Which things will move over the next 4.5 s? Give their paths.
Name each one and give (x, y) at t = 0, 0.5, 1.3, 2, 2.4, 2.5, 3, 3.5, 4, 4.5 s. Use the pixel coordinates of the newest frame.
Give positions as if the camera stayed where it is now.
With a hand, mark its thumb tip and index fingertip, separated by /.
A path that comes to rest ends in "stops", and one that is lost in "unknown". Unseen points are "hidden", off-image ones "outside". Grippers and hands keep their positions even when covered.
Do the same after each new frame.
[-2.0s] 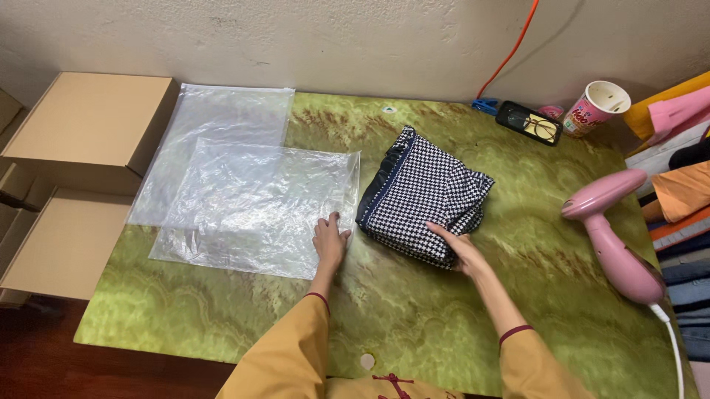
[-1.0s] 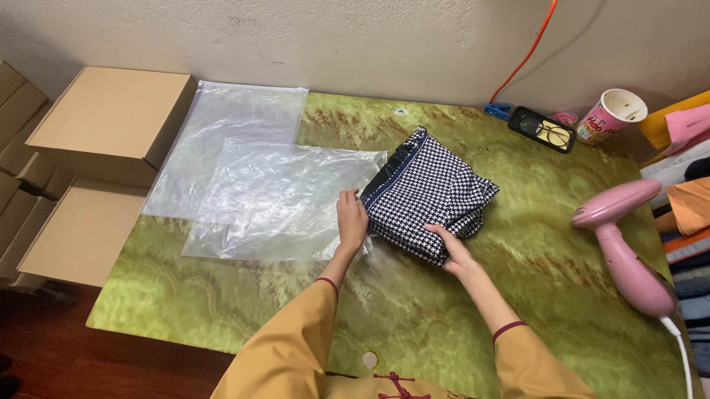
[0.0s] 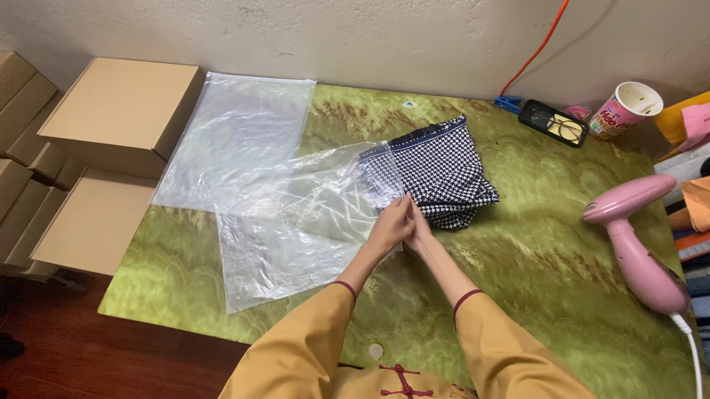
folded black-and-white houndstooth garment: (433, 174) (431, 171) (420, 195) (380, 242) (379, 241) (378, 240) (364, 236) (360, 236) (365, 237) (378, 227)
clear plastic zip bag: (305, 222) (300, 212) (316, 168) (345, 145) (346, 146) (345, 145) (366, 142) (370, 142) stops
left hand: (410, 223)/(410, 215) (420, 194)/(402, 169) (394, 205)/(398, 190) (368, 206)/(366, 209) (390, 223)/(391, 214) (390, 220)/(392, 204) (382, 195)/(379, 180) (315, 189)/(297, 195) (344, 211)/(324, 194) (363, 197)/(333, 185)
right hand: (406, 201)/(395, 213) (467, 195)/(463, 220) (471, 193)/(486, 205) (420, 235)/(428, 235) (414, 188)/(416, 191) (413, 192)/(415, 196) (418, 220)/(422, 227) (409, 207)/(425, 201) (377, 198)/(372, 189) (373, 194)/(374, 196)

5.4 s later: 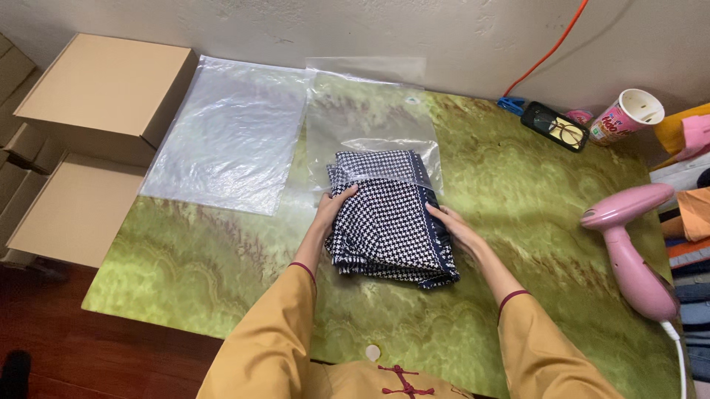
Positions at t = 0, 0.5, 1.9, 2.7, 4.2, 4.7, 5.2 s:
folded black-and-white houndstooth garment: (387, 217) (380, 218) (376, 177) (376, 182) (366, 159) (368, 161) (380, 156)
clear plastic zip bag: (372, 127) (360, 129) (373, 133) (371, 132) (356, 133) (358, 134) (386, 150)
left hand: (359, 189)/(341, 198) (330, 200)/(333, 209) (350, 183)/(341, 191) (322, 200)/(322, 202) (338, 201)/(343, 213) (394, 189)/(383, 211) (399, 193)/(392, 198)
right hand: (422, 206)/(422, 211) (401, 221)/(416, 220) (438, 197)/(439, 200) (377, 239)/(356, 211) (428, 183)/(431, 185) (424, 200)/(421, 200) (436, 237)/(430, 241)

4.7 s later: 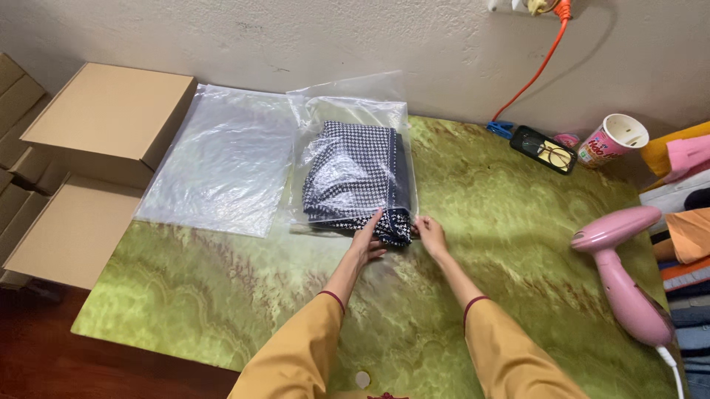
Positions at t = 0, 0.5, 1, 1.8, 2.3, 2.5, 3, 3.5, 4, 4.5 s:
folded black-and-white houndstooth garment: (357, 182) (372, 176) (382, 171) (391, 162) stops
clear plastic zip bag: (352, 155) (378, 171) (386, 185) (396, 180) (388, 183) (391, 185) (393, 187) (394, 187) (385, 184) (374, 189)
left hand: (383, 209)/(374, 230) (391, 213)/(385, 217) (377, 215)/(369, 222) (372, 213)/(368, 213) (295, 226)/(299, 231) (315, 234)/(318, 238) (325, 262)/(329, 271) (327, 267)/(331, 273) (301, 250)/(301, 256) (290, 232)/(294, 236)
right hand: (416, 220)/(414, 220) (427, 257)/(421, 261) (435, 249)/(433, 254) (456, 244)/(447, 251) (438, 266)/(436, 272) (392, 261)/(393, 266) (334, 265)/(347, 268) (340, 264)/(347, 268) (431, 262)/(426, 265) (440, 265)/(441, 268)

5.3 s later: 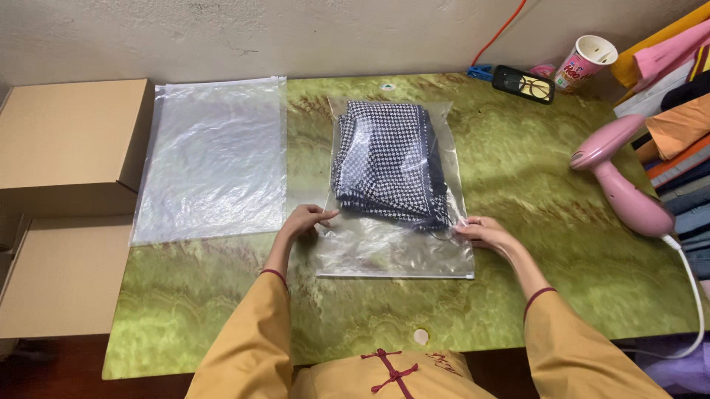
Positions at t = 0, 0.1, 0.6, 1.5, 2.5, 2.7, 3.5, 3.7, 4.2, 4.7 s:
folded black-and-white houndstooth garment: (387, 163) (386, 161) (386, 160) (387, 156) (387, 144) (385, 161) stops
clear plastic zip bag: (392, 185) (392, 183) (392, 178) (391, 179) (390, 150) (388, 164) (387, 168) stops
left hand: (337, 215)/(329, 220) (344, 216)/(337, 220) (349, 205)/(344, 210) (338, 195)/(333, 207) (327, 168)/(337, 171) (326, 201)/(333, 206) (323, 193)/(330, 199) (323, 196)/(329, 203) (323, 191)/(322, 191) (303, 190)/(304, 190)
right hand: (455, 228)/(458, 223) (447, 231)/(449, 224) (437, 227)/(442, 224) (452, 214)/(457, 215) (459, 189)/(462, 183) (453, 220)/(455, 220) (450, 209)/(448, 213) (453, 212)/(453, 217) (447, 182)/(449, 187) (451, 189)/(452, 192)

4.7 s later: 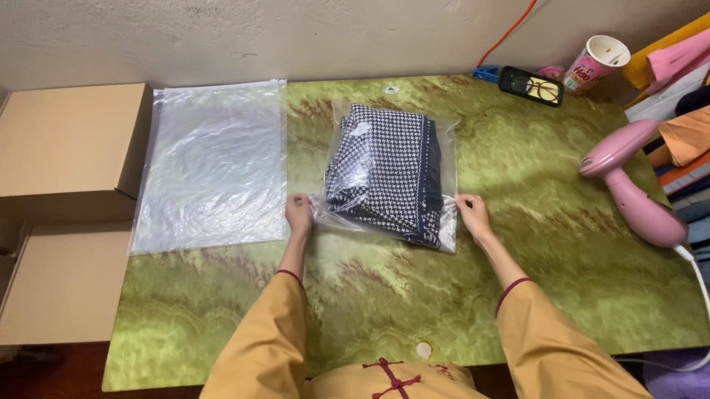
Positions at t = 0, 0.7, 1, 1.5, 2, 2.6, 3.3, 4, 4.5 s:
folded black-and-white houndstooth garment: (385, 173) (385, 175) (383, 177) (381, 175) (381, 189) (392, 181) stops
clear plastic zip bag: (387, 177) (388, 179) (386, 181) (384, 179) (384, 192) (397, 185) stops
left hand: (303, 198)/(304, 198) (313, 213)/(313, 219) (313, 210)/(313, 224) (317, 225)/(309, 230) (332, 235)/(320, 221) (326, 244)/(315, 237) (62, 220)/(82, 218) outside (1, 180)/(42, 198)
right hand: (455, 198)/(456, 201) (450, 228)/(452, 232) (446, 224)/(447, 229) (444, 219)/(448, 212) (430, 223)/(438, 206) (436, 228)/(447, 218) (194, 200)/(191, 195) (50, 200)/(73, 200) (73, 213)/(92, 212)

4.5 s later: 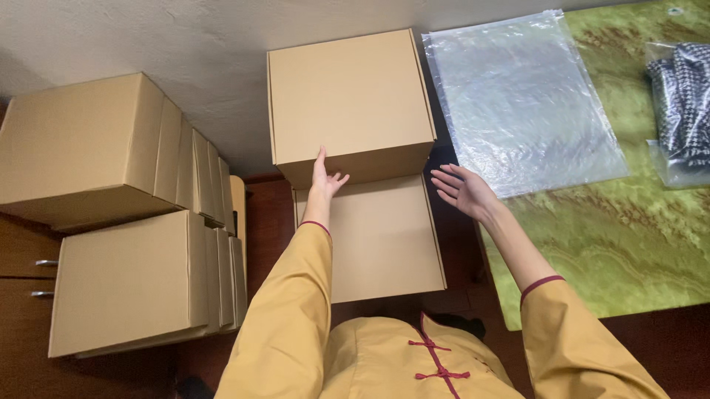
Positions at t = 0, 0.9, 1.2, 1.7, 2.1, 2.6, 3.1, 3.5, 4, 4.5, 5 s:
brown cardboard mailer box: (349, 104) (373, 90) (472, 105) (586, 171) (610, 176) (588, 182) (694, 202) outside (674, 93) (567, 96) (567, 96)
left hand: (322, 144)/(323, 164) (341, 164)/(336, 180) (458, 194)/(426, 202) (560, 239)/(510, 254) (540, 250)/(501, 249) (534, 273)/(502, 274) (631, 279)/(577, 259) (644, 175)/(617, 167) outside (472, 90)/(469, 85) (642, 106)/(641, 103)
right hand: (449, 165)/(442, 166) (471, 136)/(476, 160) (589, 167)/(562, 179) outside/(663, 224) outside/(701, 227) (703, 225)/(683, 239) outside outside outside (684, 59)/(674, 52) outside

